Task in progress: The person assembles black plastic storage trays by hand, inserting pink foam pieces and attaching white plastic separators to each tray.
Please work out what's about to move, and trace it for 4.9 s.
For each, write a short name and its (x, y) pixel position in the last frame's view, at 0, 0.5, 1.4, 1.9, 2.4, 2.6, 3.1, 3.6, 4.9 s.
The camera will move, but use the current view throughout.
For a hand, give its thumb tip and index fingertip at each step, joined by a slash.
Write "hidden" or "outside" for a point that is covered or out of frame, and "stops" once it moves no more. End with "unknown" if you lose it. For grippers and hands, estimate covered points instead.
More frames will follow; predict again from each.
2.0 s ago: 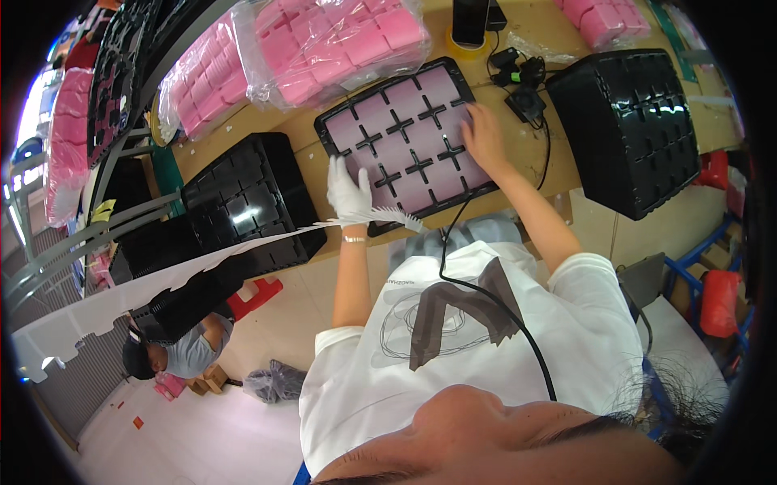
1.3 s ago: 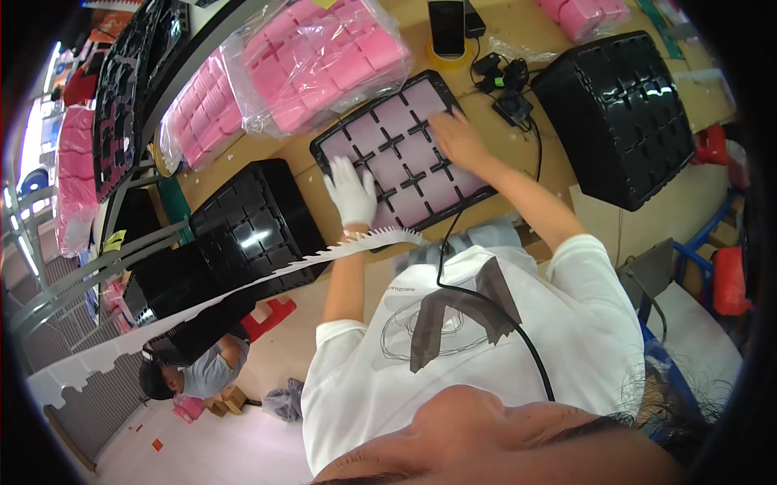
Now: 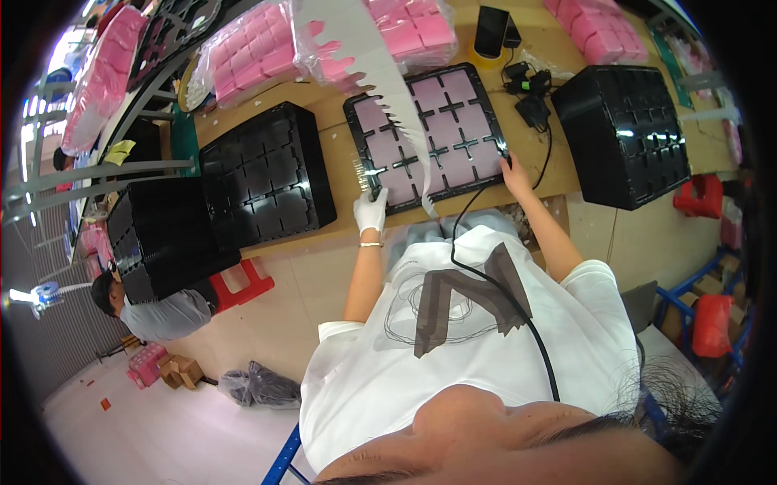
black plastic tray with pink foam: (427, 137) (368, 142) (249, 180) (255, 177) stops
long white toothed strip: (388, 85) (388, 85) (388, 85) (367, 100) (322, 116) (343, 120) (357, 125) (371, 127) (383, 121)
left hand: (382, 191)/(369, 194) (319, 213)/(307, 212) (314, 196)/(306, 203) (403, 198)/(395, 183) (386, 192)/(387, 192) (374, 199)/(375, 200) (367, 206)/(366, 205) stops
right hand: (501, 159)/(509, 152) (512, 147)/(515, 143) (497, 145)/(494, 142) (433, 166)/(422, 158) (402, 207)/(404, 203) (397, 204)/(401, 200) (395, 189)/(397, 184) (395, 189)/(398, 185) (399, 198)/(400, 194)

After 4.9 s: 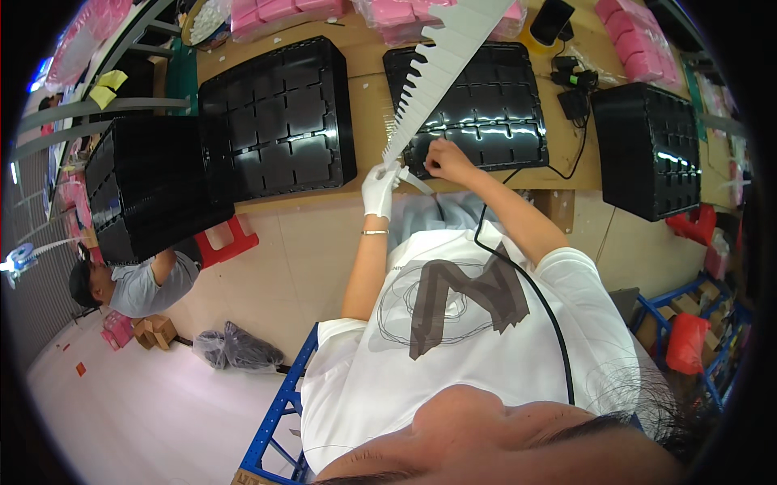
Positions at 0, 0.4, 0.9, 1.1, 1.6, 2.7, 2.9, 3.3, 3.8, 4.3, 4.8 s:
long white toothed strip: (433, 79) (442, 76) (502, 94) (521, 125) (517, 125) (315, 47) (282, 110) (306, 144) (300, 110) (364, 82) (360, 96)
left hand: (397, 167)/(395, 165) (399, 161)/(397, 156) (415, 160)/(413, 159) (417, 166)/(415, 165) (413, 162)/(411, 160) (431, 122)/(435, 126) (436, 125)/(438, 129) (440, 126)/(441, 130) (447, 127)/(447, 131) (477, 131)/(476, 131) (477, 143)/(474, 143)
right hand: (430, 165)/(432, 161) (411, 168)/(412, 164) (407, 68)/(409, 65) (404, 63)/(408, 59) (403, 65)/(407, 61) (485, 101)/(486, 100) (511, 62)/(513, 61) (507, 56)/(511, 54) (505, 63)/(508, 61) (486, 136)/(484, 135) (522, 154)/(524, 152)

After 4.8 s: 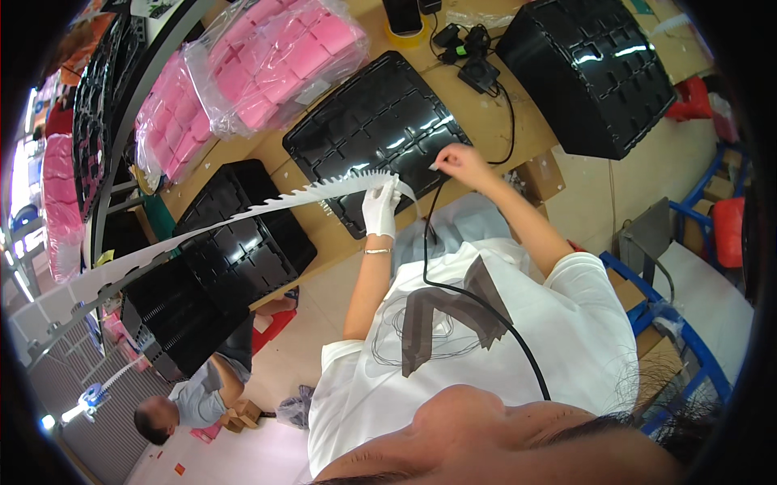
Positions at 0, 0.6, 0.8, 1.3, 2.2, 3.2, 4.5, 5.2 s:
pink slotted foam sheet: hidden hidden hidden hidden hidden (261, 72) (369, 143) (370, 142)
long white toothed strip: (267, 209) (277, 225) (277, 225) (266, 252) (243, 377) (204, 291) stops
left hand: (390, 183)/(390, 182) (391, 190)/(392, 190) (393, 190)/(394, 190) (391, 213)/(389, 213) (385, 245)/(382, 248) (259, 142)/(297, 100) (358, 211)/(352, 214) (365, 214)/(353, 216)
right hand: (439, 167)/(441, 163) (453, 147)/(457, 143) (452, 146)/(457, 143) (507, 179)/(512, 177) (316, 61)/(308, 57) (293, 54)/(291, 49) (438, 145)/(442, 130) (442, 141)/(446, 127)

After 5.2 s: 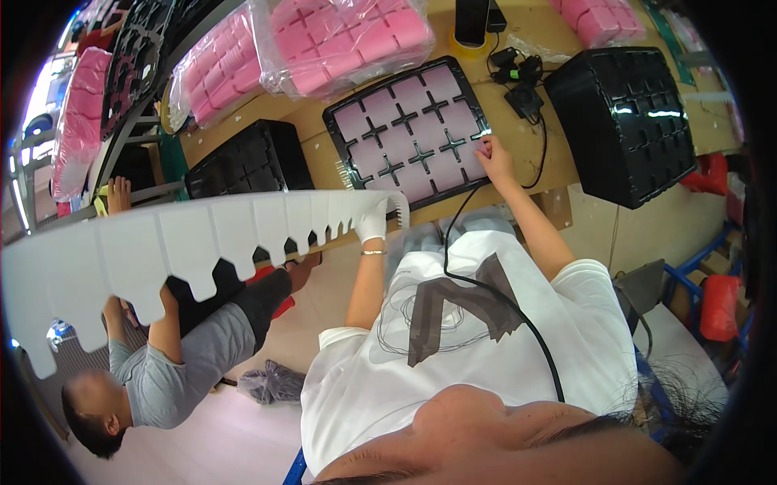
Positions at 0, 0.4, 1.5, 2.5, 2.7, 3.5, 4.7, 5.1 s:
black plastic tray: (409, 136) (409, 136) (409, 136) (409, 136) (412, 144) (202, 304) (240, 204) (240, 204)
long white toothed strip: (267, 218) (267, 218) (267, 218) (267, 218) (267, 218) (316, 186) (348, 155) (300, 162)
left hand: (388, 203)/(375, 202) (382, 155)/(364, 136) (400, 220)/(387, 197) (371, 214)/(368, 205) (367, 208)/(368, 204) (222, 319)/(216, 318) (343, 217)/(351, 204) (381, 213)/(383, 213)
right hand: (477, 153)/(484, 141) (447, 119)/(445, 101) (488, 192)/(483, 174) (401, 217)/(386, 205) (382, 204)/(377, 201) (392, 218)/(388, 226) (386, 187)/(378, 201) (390, 215)/(392, 212)

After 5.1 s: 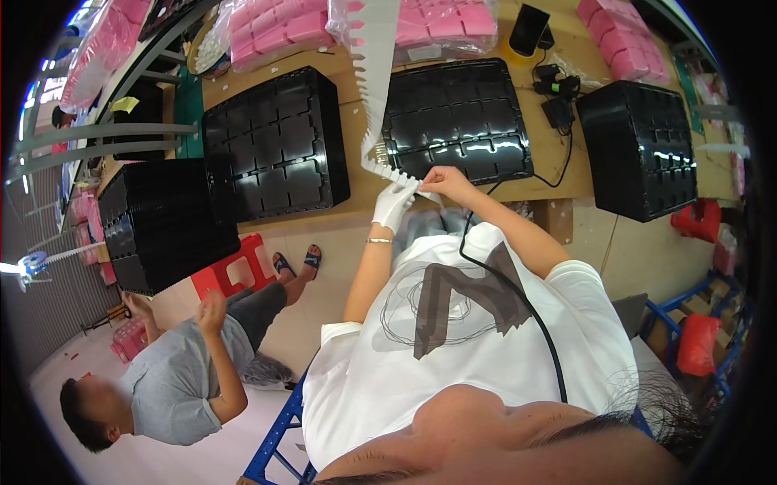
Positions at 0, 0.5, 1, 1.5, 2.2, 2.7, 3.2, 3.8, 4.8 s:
long white toothed strip: (376, 97) (418, 105) (440, 117) (444, 118) (479, 115) (484, 121) (494, 135) (484, 132) (523, 98)
left hand: (414, 185)/(414, 186) (394, 189)/(392, 189) (396, 191)/(393, 188) (394, 191)/(391, 188) (393, 179)/(393, 174) (402, 173)/(405, 174) (395, 171)/(397, 173) (397, 170)/(398, 174) (436, 158)/(434, 150)
right hand: (422, 189)/(424, 186) (418, 180)/(419, 177) (417, 176)/(420, 171) (419, 176)/(422, 173) (404, 182)/(406, 179) (397, 93)/(399, 91) (384, 87)/(387, 84) (389, 101)/(393, 100) (469, 130)/(473, 129)

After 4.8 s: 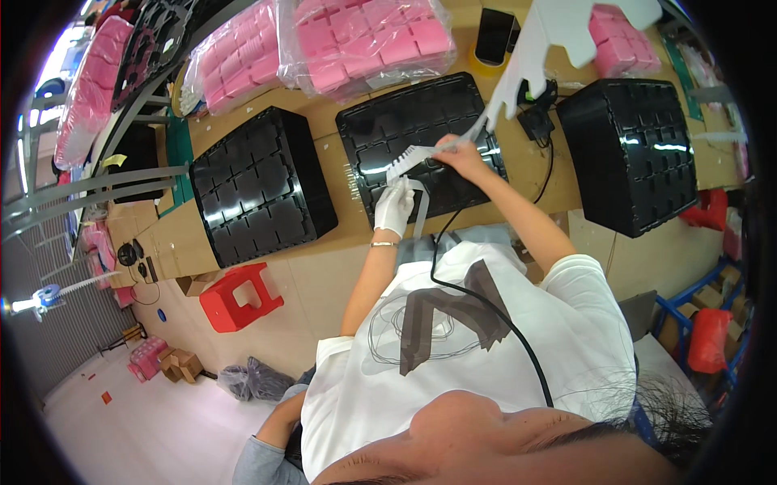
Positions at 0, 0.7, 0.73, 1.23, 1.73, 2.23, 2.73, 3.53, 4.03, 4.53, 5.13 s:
long white toothed strip: (492, 112) (248, 193) (249, 196) (264, 228) (279, 240) (303, 197) (313, 198) (312, 214) (313, 208) (312, 203) (239, 288)
left hand: (404, 190)/(403, 180) (400, 203)/(402, 198) (402, 203)/(403, 197) (407, 198)/(408, 195) (418, 190)/(417, 187) (437, 189)/(436, 194) (444, 193)/(446, 195) (436, 199)/(437, 203) (436, 203)/(436, 207) (427, 221)/(425, 225) (396, 241)/(394, 244)
right hand: (433, 157)/(437, 155) (457, 87)/(458, 82) (456, 87)/(458, 82) (455, 91)/(458, 88) (444, 164)/(439, 164) (446, 198)/(451, 196) (463, 198)/(464, 194) (487, 176)/(492, 173) (495, 187)/(497, 185) (546, 248)/(540, 249) (439, 73)/(434, 65)

